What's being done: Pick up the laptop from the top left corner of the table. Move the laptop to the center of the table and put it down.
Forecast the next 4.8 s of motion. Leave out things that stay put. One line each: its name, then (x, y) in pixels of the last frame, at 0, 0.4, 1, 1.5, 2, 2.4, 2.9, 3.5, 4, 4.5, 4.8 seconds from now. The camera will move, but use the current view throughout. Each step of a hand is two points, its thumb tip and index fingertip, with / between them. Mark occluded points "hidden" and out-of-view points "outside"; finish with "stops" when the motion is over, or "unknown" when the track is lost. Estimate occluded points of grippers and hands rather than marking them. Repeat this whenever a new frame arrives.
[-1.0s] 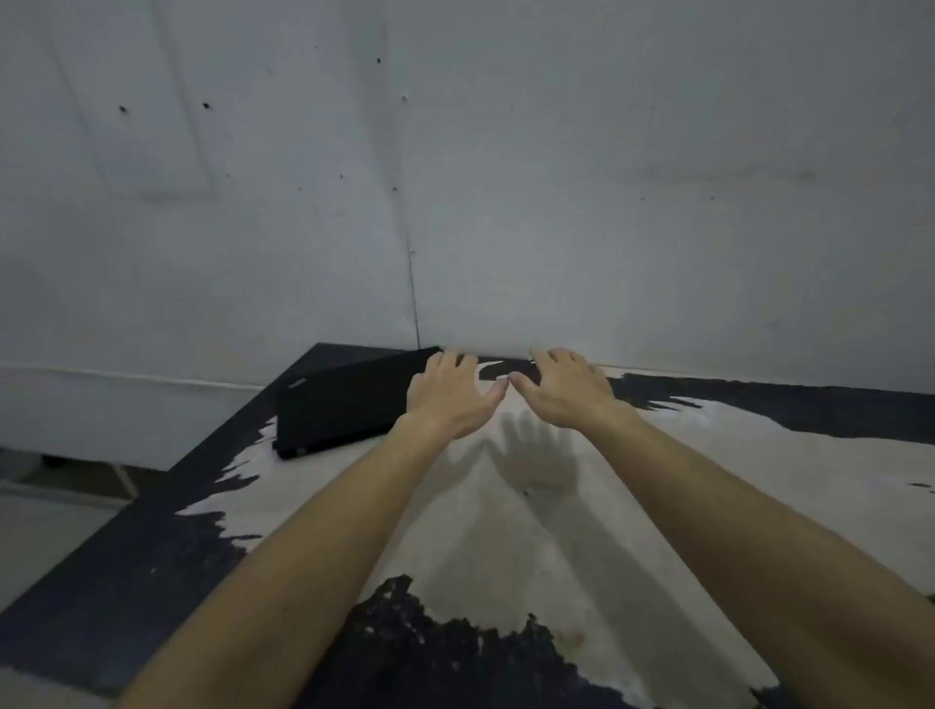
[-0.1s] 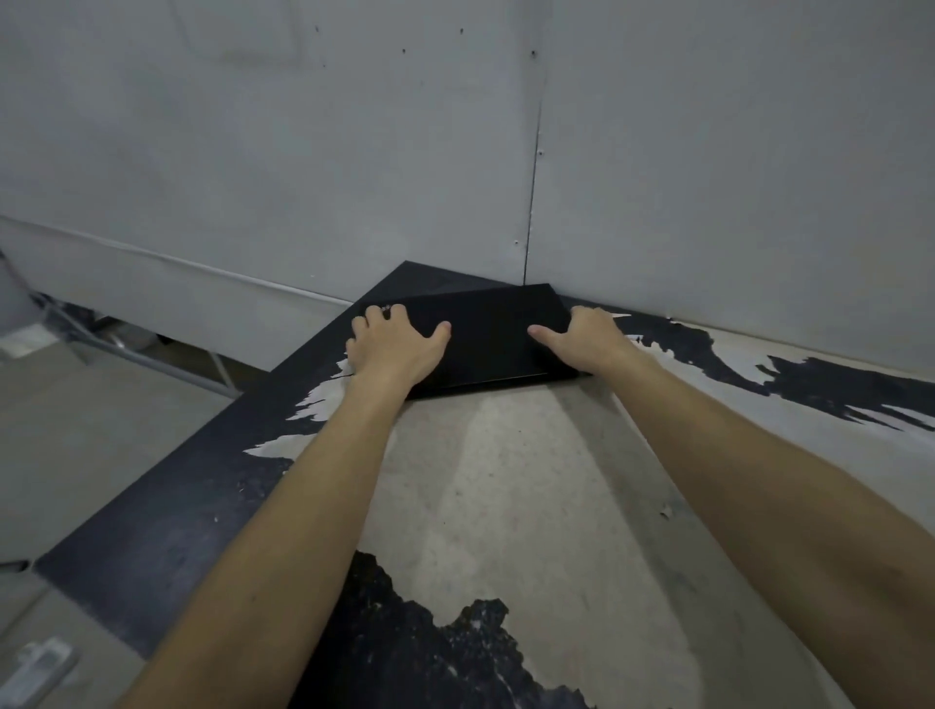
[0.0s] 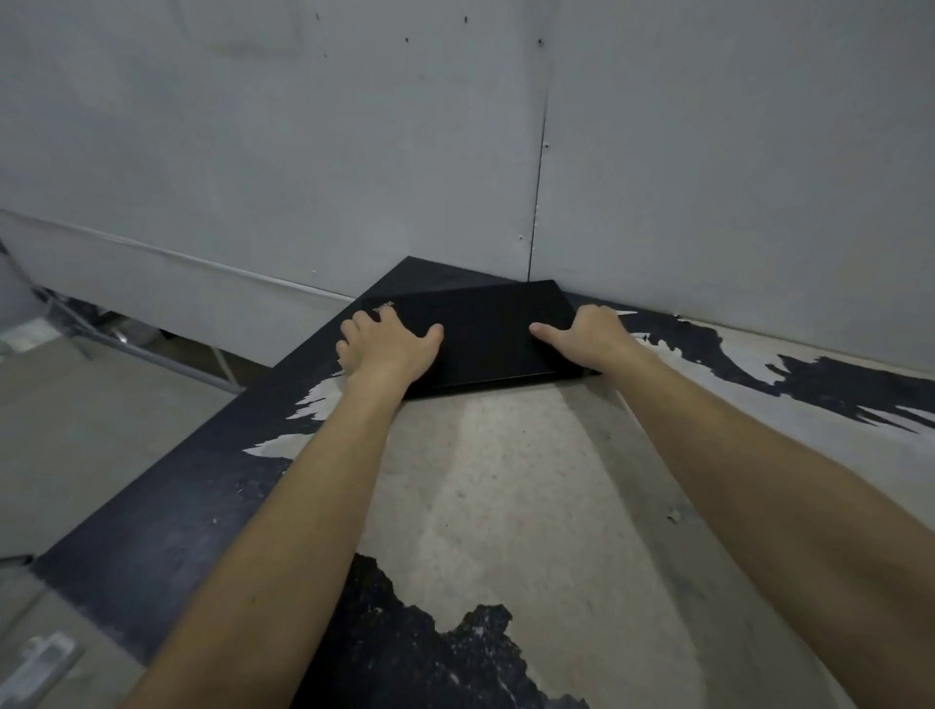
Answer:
black laptop: (473, 336) (473, 336) (518, 328) (639, 361) (816, 391) (862, 428) (829, 406) (900, 512) (907, 565) outside outside
left hand: (438, 325)/(381, 311) (430, 318)/(365, 323) (445, 296)/(398, 319) (527, 306)/(479, 295) (657, 336)/(525, 304) (743, 359)/(700, 369) (683, 322)/(664, 333) (766, 380)/(760, 386) (801, 415)/(811, 441) (695, 339)/(721, 393) (731, 356)/(744, 366)
right hand: (530, 323)/(574, 345) (525, 323)/(570, 333) (575, 319)/(594, 330) (722, 362)/(723, 363) (901, 414)/(907, 418) (918, 458)/(931, 471) outside outside outside outside outside

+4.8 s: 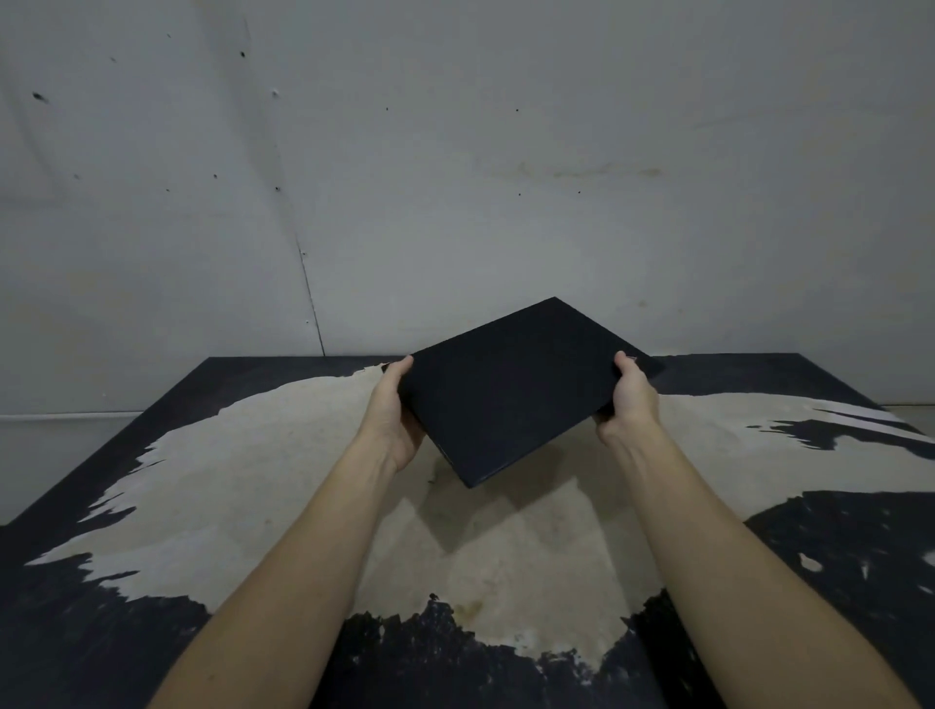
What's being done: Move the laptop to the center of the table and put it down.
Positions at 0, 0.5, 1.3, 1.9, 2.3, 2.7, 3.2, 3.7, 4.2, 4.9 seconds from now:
black laptop: (520, 384) (504, 371) (503, 408) (507, 441) (522, 444) (521, 450) stops
left hand: (418, 359)/(434, 365) (435, 369)/(432, 371) (430, 387)/(402, 383) (439, 420)/(406, 412) (456, 424)/(425, 418) (458, 425)/(421, 425) (462, 428)/(424, 433) (478, 440)/(428, 412) (478, 443)/(429, 412) (476, 425)/(431, 407)
right hand: (606, 353)/(605, 358) (592, 355)/(586, 358) (573, 397)/(582, 402) (568, 429)/(586, 438) (584, 426)/(606, 433) (588, 435)/(613, 444) (585, 439)/(623, 432) (565, 443)/(591, 416) (571, 452)/(592, 422) (575, 444)/(603, 419)

